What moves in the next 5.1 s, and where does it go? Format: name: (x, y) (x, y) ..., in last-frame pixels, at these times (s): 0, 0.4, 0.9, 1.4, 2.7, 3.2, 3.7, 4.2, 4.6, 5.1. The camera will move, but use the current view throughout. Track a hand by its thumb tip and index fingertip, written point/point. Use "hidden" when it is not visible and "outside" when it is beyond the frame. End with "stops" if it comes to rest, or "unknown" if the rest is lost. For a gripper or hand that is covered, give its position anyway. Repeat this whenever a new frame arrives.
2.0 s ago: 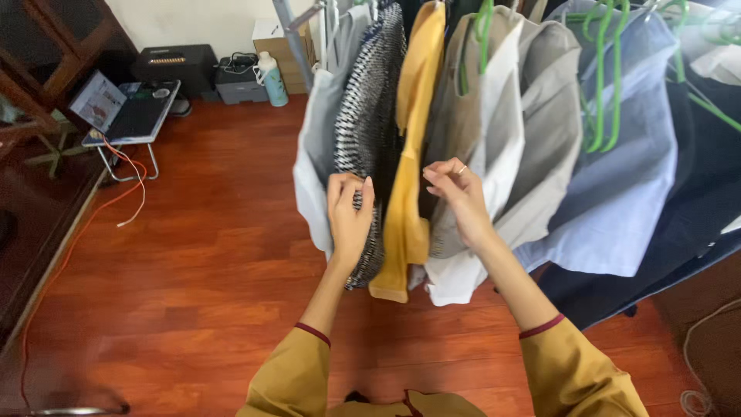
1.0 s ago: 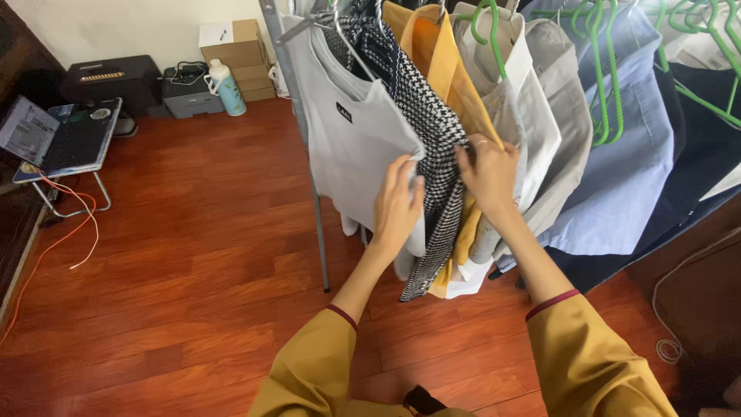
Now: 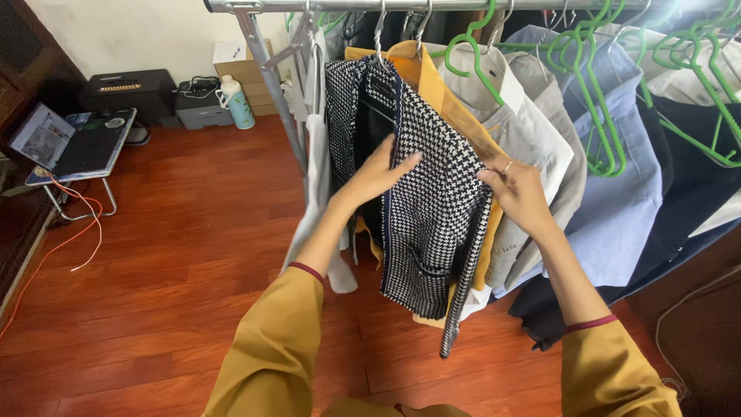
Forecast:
black and white houndstooth jacket: (415, 185) (433, 193) (408, 197) (387, 184) (476, 262) (451, 254) (433, 263) (497, 314) outside outside
silver wire hanger: (380, 98) (380, 98) (380, 98) (394, 102) (343, 45) (442, 73) (355, 72) (354, 94) stops
left hand: (431, 148)/(399, 131) (478, 138)/(424, 125) (440, 180)/(418, 147) (458, 200)/(454, 171) (405, 134)/(409, 131) (395, 141)/(399, 133) (450, 157)/(450, 152) (543, 283)/(552, 252) (566, 393)/(562, 363) outside
right hand: (478, 173)/(479, 173) (474, 177)/(467, 181) (462, 151)/(440, 154) (422, 144)/(420, 139) (492, 200)/(486, 178) (484, 183)/(479, 161) (467, 197)/(464, 167) (633, 302)/(631, 255) outside outside

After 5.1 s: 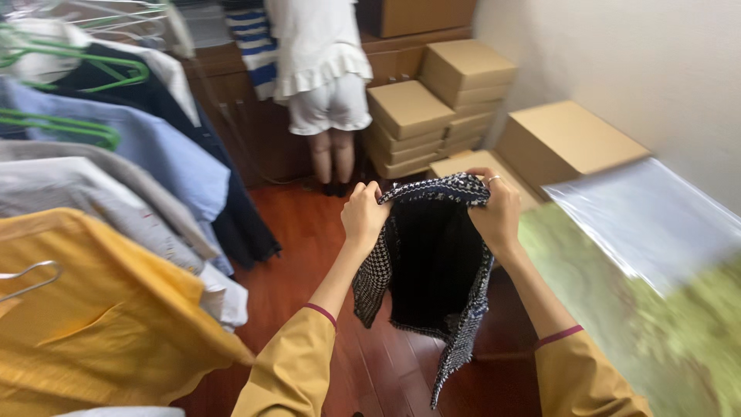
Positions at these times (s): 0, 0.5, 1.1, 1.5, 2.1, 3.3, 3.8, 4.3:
black and white houndstooth jacket: (428, 261) (568, 410) outside outside (705, 403) outside outside outside
left hand: (389, 201)/(376, 202) (527, 324)/(507, 315) (700, 384)/(681, 358) (722, 307)/(706, 287) outside outside outside outside
right hand: (478, 200)/(468, 179) (704, 391)/(692, 373) outside outside outside outside outside outside

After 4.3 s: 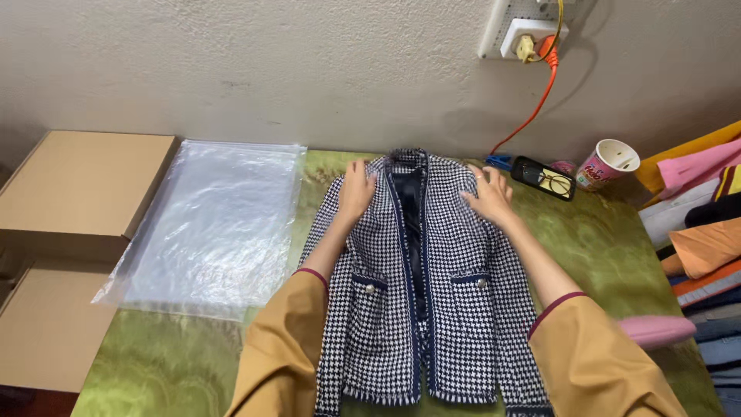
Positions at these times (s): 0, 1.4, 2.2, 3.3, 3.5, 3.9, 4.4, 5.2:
left hand: (375, 176)/(366, 163) (336, 300)/(329, 284) (267, 244)/(277, 232) (313, 288)/(312, 290) (308, 294)/(297, 294) (300, 305)/(295, 308) (315, 264)/(311, 269) (308, 213)/(295, 225)
right hand: (463, 195)/(469, 167) (498, 299)/(500, 279) (460, 298)/(470, 300) (479, 291)/(493, 291) (497, 293)/(509, 303) (503, 309)/(515, 307) (439, 277)/(439, 269) (375, 267)/(390, 259)

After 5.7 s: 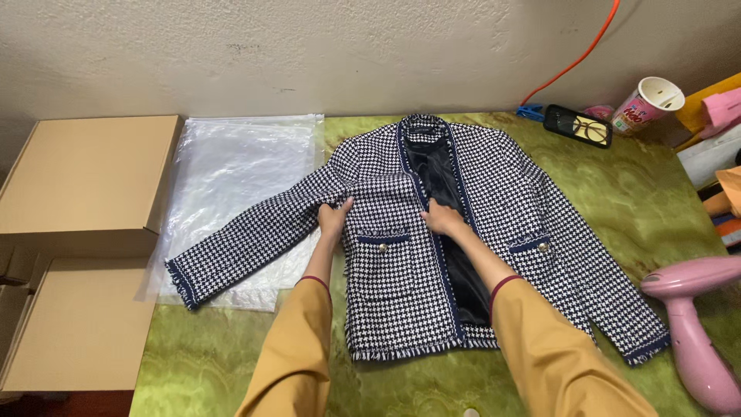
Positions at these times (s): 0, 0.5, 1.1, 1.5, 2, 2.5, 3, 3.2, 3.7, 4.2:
left hand: (353, 198)/(337, 212) (354, 213)/(340, 216) (376, 209)/(367, 179) (371, 219)/(368, 166) (372, 161)/(365, 149) (387, 169)/(378, 155) (406, 217)/(389, 196) (403, 217)/(389, 195) (476, 237)/(468, 236) (465, 253)/(449, 246)
right hand: (420, 212)/(430, 200) (425, 218)/(434, 219) (411, 171)/(419, 176) (403, 167)/(412, 158) (392, 184)/(397, 164) (390, 182)/(397, 163) (508, 224)/(517, 212) (543, 230)/(545, 233) (523, 242)/(531, 238) (527, 237)/(546, 237)

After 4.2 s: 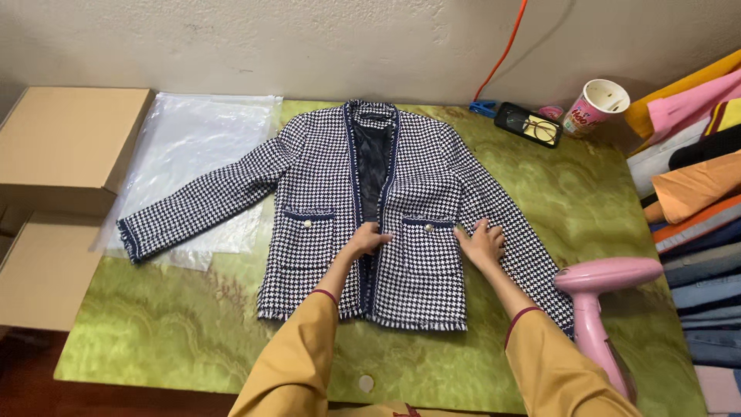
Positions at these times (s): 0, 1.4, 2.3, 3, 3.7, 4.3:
black and white houndstooth jacket: (370, 214) (366, 213) (364, 206) (362, 201) (363, 209) (363, 209)
left hand: (394, 238)/(384, 232) (402, 221)/(398, 181) (384, 172)/(408, 134) (417, 149)/(407, 114) (428, 187)/(417, 170) (324, 219)/(315, 206)
right hand: (455, 228)/(476, 230) (416, 192)/(414, 168) (422, 152)/(430, 137) (432, 149)/(437, 130) (480, 203)/(495, 195) (371, 231)/(375, 215)

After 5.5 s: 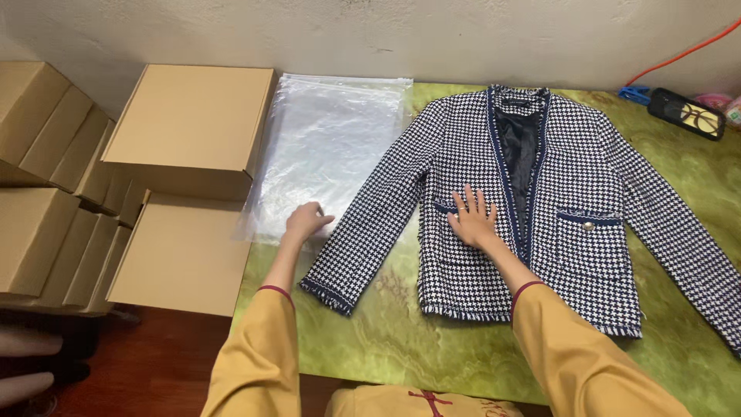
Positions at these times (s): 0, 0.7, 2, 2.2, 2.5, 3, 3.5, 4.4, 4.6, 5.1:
left hand: (335, 220)/(323, 218) (429, 177)/(419, 162) (489, 213)/(489, 197) (558, 236)/(557, 215) (574, 243)/(563, 221) (576, 242)/(567, 220) (570, 234)/(552, 223) outside/(700, 277) outside/(705, 278) outside/(704, 279)
right hand: (448, 214)/(454, 194) (449, 215)/(454, 194) (579, 246)/(582, 231) (636, 255)/(647, 239) (659, 258)/(670, 242) (701, 263)/(704, 256) outside outside outside outside

